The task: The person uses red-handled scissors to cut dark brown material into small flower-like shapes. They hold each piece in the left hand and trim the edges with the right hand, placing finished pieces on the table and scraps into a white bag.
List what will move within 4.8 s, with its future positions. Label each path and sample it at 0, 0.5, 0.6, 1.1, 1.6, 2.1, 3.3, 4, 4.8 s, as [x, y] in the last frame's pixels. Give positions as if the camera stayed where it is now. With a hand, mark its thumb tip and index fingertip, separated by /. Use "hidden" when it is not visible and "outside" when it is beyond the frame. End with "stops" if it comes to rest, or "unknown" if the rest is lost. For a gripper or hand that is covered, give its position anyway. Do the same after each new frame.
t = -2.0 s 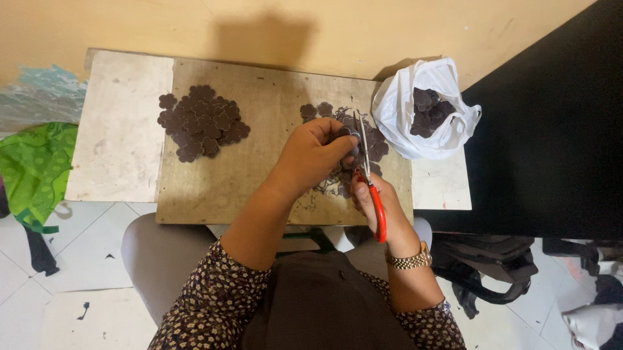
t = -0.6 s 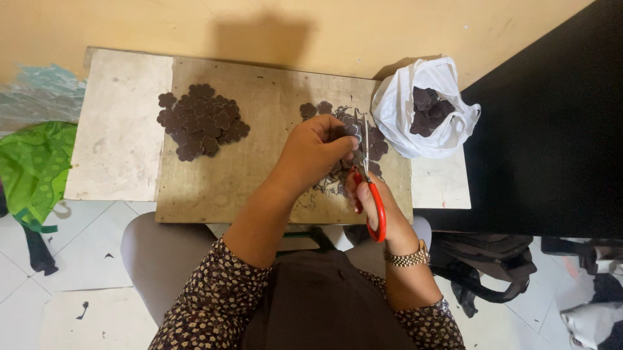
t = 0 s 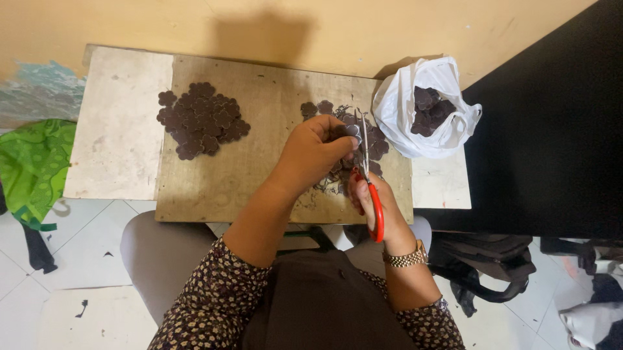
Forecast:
dark brown flower-shaped piece: [351, 134] [350, 129] [349, 129] [350, 135] [350, 136] [349, 138] [360, 146] stops
left hand: [354, 141]/[352, 137] [352, 138]/[349, 130] [352, 137]/[349, 127] [351, 145]/[344, 128] [351, 147]/[342, 128] [349, 146]/[340, 127] [360, 153]/[354, 145] stops
right hand: [363, 182]/[353, 196] [361, 183]/[354, 197] [362, 183]/[355, 197] [361, 190]/[351, 199] [363, 189]/[354, 200] [361, 190]/[359, 201] [368, 194]/[350, 200] [368, 191]/[350, 199] [369, 188]/[345, 190]

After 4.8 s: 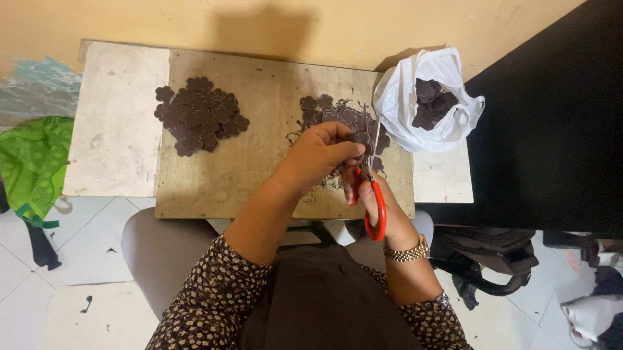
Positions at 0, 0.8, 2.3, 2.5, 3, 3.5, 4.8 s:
left hand: [360, 148]/[356, 143] [360, 144]/[353, 141] [358, 143]/[356, 141] [354, 141]/[351, 139] [351, 139]/[348, 138] [350, 137]/[346, 135] [353, 138]/[352, 136]
right hand: [370, 183]/[346, 185] [367, 176]/[351, 185] [370, 179]/[359, 190] [366, 180]/[355, 190] [363, 180]/[356, 193] [362, 182]/[355, 193] [364, 185]/[351, 190]

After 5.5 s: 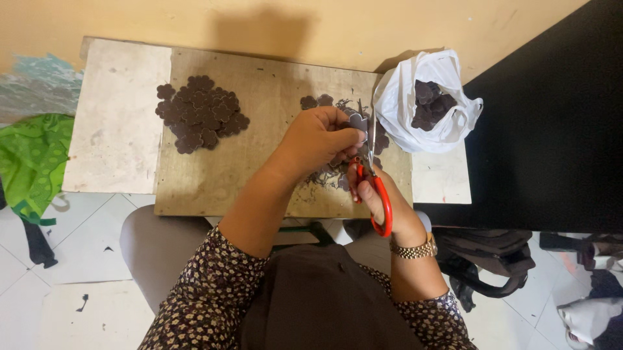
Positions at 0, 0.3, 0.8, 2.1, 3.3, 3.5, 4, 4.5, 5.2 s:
red-handled scissors: [371, 170] [370, 170] [370, 173] [369, 177] [370, 178] [369, 175] [379, 167] [384, 154] [385, 159]
dark brown flower-shaped piece: [357, 125] [356, 125] [355, 128] [356, 137] [357, 141] [356, 138] [370, 126] [373, 110] [375, 120]
left hand: [359, 135]/[355, 133] [358, 135]/[355, 134] [357, 138]/[352, 135] [356, 143]/[352, 145] [357, 145]/[353, 143] [352, 140]/[349, 139] [367, 132]/[366, 137] [369, 116]/[370, 114] [375, 128]/[371, 124]
right hand: [364, 185]/[355, 188] [370, 182]/[359, 190] [368, 185]/[361, 194] [370, 194]/[352, 192] [375, 197]/[347, 193] [371, 198]/[346, 192] [382, 191]/[347, 176] [384, 171]/[350, 147] [384, 176]/[353, 164]

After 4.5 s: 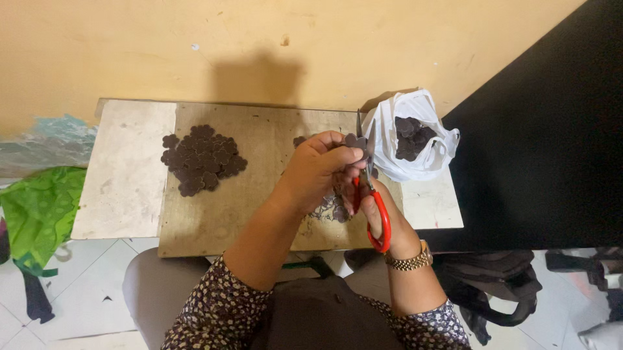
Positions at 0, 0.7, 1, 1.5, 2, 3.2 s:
dark brown flower-shaped piece: [357, 146] [359, 155] [361, 157] [361, 162] [355, 157] [346, 162]
left hand: [354, 151]/[355, 149] [359, 161]/[356, 158] [361, 160]/[355, 158] [360, 166]/[353, 169] [355, 163]/[350, 162] [346, 170]/[351, 153]
right hand: [370, 199]/[340, 179] [370, 204]/[343, 195] [370, 210]/[338, 191] [367, 215]/[335, 192] [369, 211]/[346, 202] [356, 194]/[350, 208]

